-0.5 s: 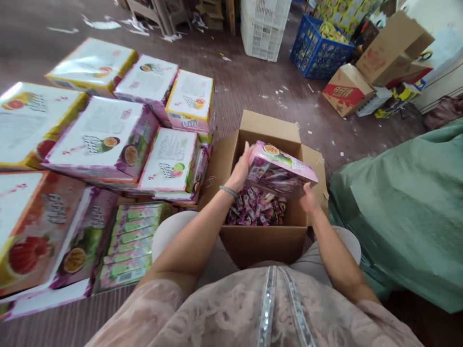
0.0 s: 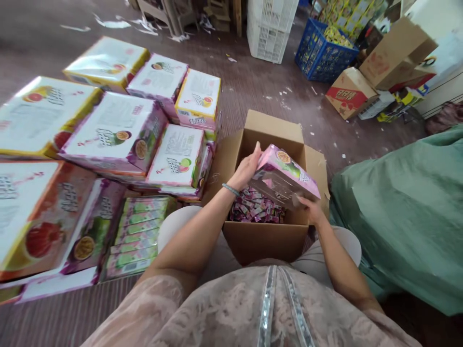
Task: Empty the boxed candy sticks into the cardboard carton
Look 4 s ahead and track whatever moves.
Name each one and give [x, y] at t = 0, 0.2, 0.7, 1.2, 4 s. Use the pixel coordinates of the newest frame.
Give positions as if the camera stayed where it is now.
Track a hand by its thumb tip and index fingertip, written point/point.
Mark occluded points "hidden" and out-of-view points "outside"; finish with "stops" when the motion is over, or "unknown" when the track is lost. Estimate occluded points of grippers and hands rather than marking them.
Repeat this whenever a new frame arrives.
pink passion fruit candy box: [284, 177] [279, 181] [289, 170] [282, 176] outside
right hand: [297, 198]/[299, 192] [290, 205]/[293, 200] [293, 191]/[292, 187] [278, 199]/[281, 193] unknown

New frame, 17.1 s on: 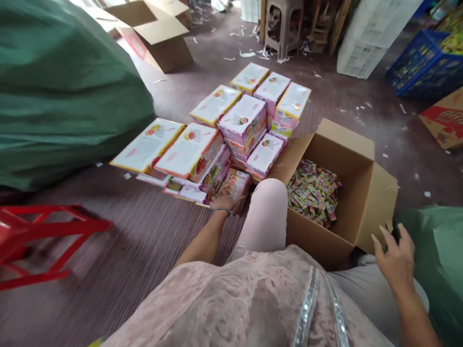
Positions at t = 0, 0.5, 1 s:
left hand: [243, 197]/[223, 189] [243, 191]/[222, 189] [216, 206]/[206, 210]
right hand: [374, 236]/[379, 225] [359, 239]/[362, 231] [349, 243]/[349, 236]

